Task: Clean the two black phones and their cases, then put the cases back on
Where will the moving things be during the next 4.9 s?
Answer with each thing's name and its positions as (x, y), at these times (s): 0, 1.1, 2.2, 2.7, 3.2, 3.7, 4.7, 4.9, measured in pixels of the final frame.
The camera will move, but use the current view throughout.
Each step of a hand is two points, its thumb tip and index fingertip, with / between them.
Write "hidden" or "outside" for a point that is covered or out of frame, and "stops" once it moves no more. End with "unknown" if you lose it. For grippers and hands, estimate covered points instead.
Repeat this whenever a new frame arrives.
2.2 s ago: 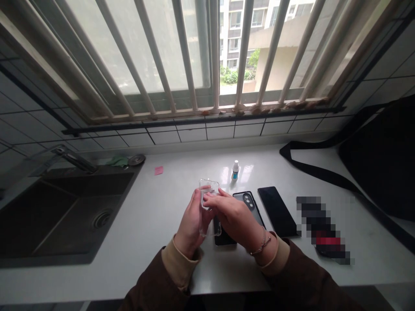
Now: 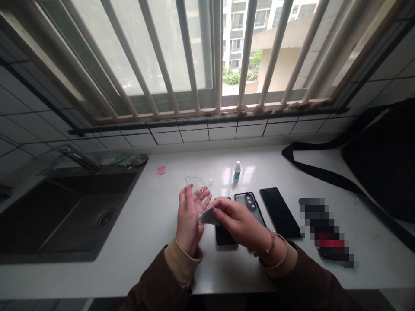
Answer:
clear phone case: (198, 200) (217, 218) (215, 219) (220, 222) (202, 214) (193, 207) (183, 207) (201, 208)
grey cleaning cloth: (207, 215) (223, 186) (220, 188) (213, 190) (203, 206) (205, 204) (194, 234) (224, 185)
left hand: (186, 187)/(192, 187) (224, 207)/(225, 195) (219, 200)/(224, 196) (215, 195)/(217, 189) (188, 190)/(184, 194) (175, 189)/(183, 187) (159, 193)/(179, 191) (181, 187)/(204, 186)
right hand: (212, 212)/(209, 217) (233, 191)/(226, 186) (232, 193)/(224, 186) (224, 197)/(213, 193) (213, 210)/(204, 208) (213, 207)/(206, 204) (207, 225)/(201, 225) (232, 187)/(227, 187)

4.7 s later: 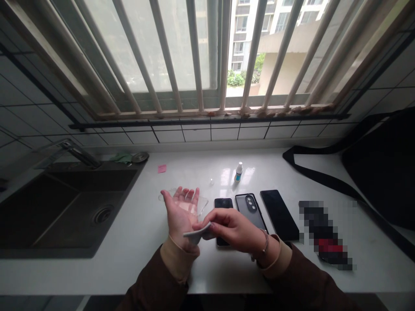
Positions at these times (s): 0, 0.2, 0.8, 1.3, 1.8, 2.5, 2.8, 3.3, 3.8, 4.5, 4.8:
clear phone case: (184, 206) (202, 208) (213, 222) (210, 225) (199, 207) (213, 219) (211, 217) (195, 209) (204, 211) (200, 210) (198, 208)
grey cleaning cloth: (196, 233) (227, 185) (217, 192) (217, 197) (200, 236) (229, 184) (210, 197) (196, 225) (232, 187) (198, 222) (204, 242)
left hand: (161, 191)/(180, 189) (183, 186)/(206, 186) (214, 193)/(233, 210) (219, 197)/(225, 207) (199, 186)/(212, 188) (211, 192)/(230, 194) (203, 191)/(219, 187) (184, 186)/(199, 183) (196, 185)/(214, 184) (190, 187)/(204, 186) (190, 186)/(204, 185)
right hand: (209, 224)/(203, 224) (234, 188)/(229, 188) (226, 198)/(217, 193) (222, 204)/(212, 203) (211, 240)/(198, 246) (233, 192)/(227, 182) (217, 211)/(202, 201) (207, 237)/(190, 234) (238, 189)/(231, 183) (210, 232)/(193, 231) (211, 232)/(200, 235)

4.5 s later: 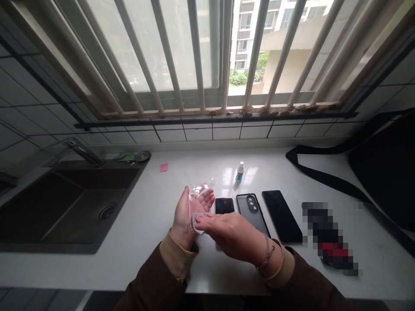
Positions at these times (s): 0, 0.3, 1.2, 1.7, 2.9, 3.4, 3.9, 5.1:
clear phone case: (200, 209) (199, 208) (198, 207) (207, 215) (207, 203) (213, 211) (204, 204) (196, 211)
grey cleaning cloth: (198, 222) (203, 242) (197, 227) (227, 184) (223, 196) (230, 182) (202, 217) (232, 193)
left hand: (191, 187)/(205, 185) (191, 185)/(204, 184) (187, 183)/(203, 181) (200, 186)/(218, 185) (189, 183)/(202, 181) (204, 187)/(214, 180) (193, 184)/(206, 178) (193, 192)/(196, 193)
right hand: (209, 232)/(193, 231) (210, 232)/(200, 234) (209, 232)/(195, 235) (234, 197)/(225, 185) (227, 191)/(223, 191) (235, 195)/(228, 183) (213, 223)/(200, 223) (239, 188)/(233, 188)

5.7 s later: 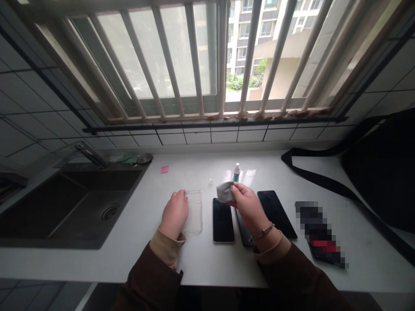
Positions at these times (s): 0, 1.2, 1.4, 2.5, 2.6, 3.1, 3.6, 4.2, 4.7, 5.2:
grey cleaning cloth: (225, 192) (230, 186) (230, 187) (229, 185) (228, 185) (221, 186) (230, 190) (229, 181) (226, 178) (218, 184)
phone with lilac back: (223, 220) (226, 215) (226, 215) (220, 206) (220, 206) (216, 207) (209, 197) (219, 207) (218, 206) (211, 199)
left hand: (184, 198)/(185, 193) (234, 227)/(218, 204) (234, 227)/(220, 208) (227, 207)/(228, 204) (228, 207)/(228, 204) (225, 200)/(226, 201) (210, 191)/(222, 195) (222, 203)/(234, 206) (223, 202)/(231, 206) (212, 190)/(223, 196)
right hand: (229, 185)/(224, 187) (238, 182)/(231, 182) (238, 182)/(230, 182) (236, 180)/(230, 181) (235, 181)/(227, 182) (228, 193)/(218, 186) (240, 181)/(230, 182) (236, 182)/(228, 181) (234, 189)/(228, 176) (223, 198)/(214, 184)

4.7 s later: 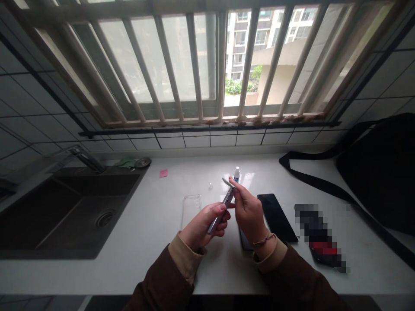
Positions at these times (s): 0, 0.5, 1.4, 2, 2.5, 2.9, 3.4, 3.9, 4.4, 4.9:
grey cleaning cloth: (228, 182) (220, 188) (242, 181) (209, 203) (219, 193) (227, 187) (204, 210) (233, 191) (224, 188) (211, 218)
phone with lilac back: (221, 211) (214, 204) (215, 201) (209, 200) (206, 199) (213, 207) (210, 200) (205, 198) (212, 206) (201, 197)
left hand: (226, 206)/(233, 210) (214, 194)/(224, 200) (208, 191)/(222, 193) (202, 188)/(216, 189) (197, 187)/(216, 190) (206, 190)/(227, 199) (203, 189)/(216, 189) (197, 187)/(214, 189) (206, 190)/(225, 194) (194, 188)/(210, 189)
right hand: (236, 193)/(229, 180) (226, 202)/(216, 188) (247, 182)/(241, 176) (220, 212)/(206, 207) unknown

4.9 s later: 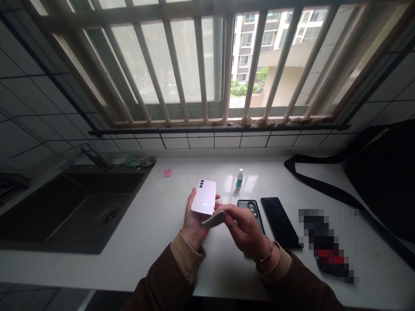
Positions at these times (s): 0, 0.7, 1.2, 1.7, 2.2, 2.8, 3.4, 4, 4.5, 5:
grey cleaning cloth: (213, 219) (215, 216) (242, 189) (231, 190) (222, 198) (217, 216) (226, 199) (228, 187) (213, 198) (222, 198)
phone with lilac back: (204, 198) (203, 197) (214, 205) (222, 214) (219, 204) (211, 199) (218, 206) (224, 215) (212, 200) (205, 198)
left hand: (197, 188)/(213, 191) (195, 188)/(211, 189) (214, 197)/(224, 194) (229, 205)/(232, 203) (217, 197)/(224, 196) (213, 193)/(218, 193) (221, 199)/(226, 196) (234, 210)/(234, 202) (210, 192)/(214, 188) (188, 188)/(202, 181)
right hand: (224, 215)/(213, 213) (222, 217)/(212, 215) (250, 186)/(243, 186) (238, 196)/(228, 189) (229, 203)/(219, 198) (224, 210)/(214, 212) (228, 198)/(221, 191) (235, 194)/(229, 185) (223, 207)/(212, 199) (228, 193)/(222, 193)

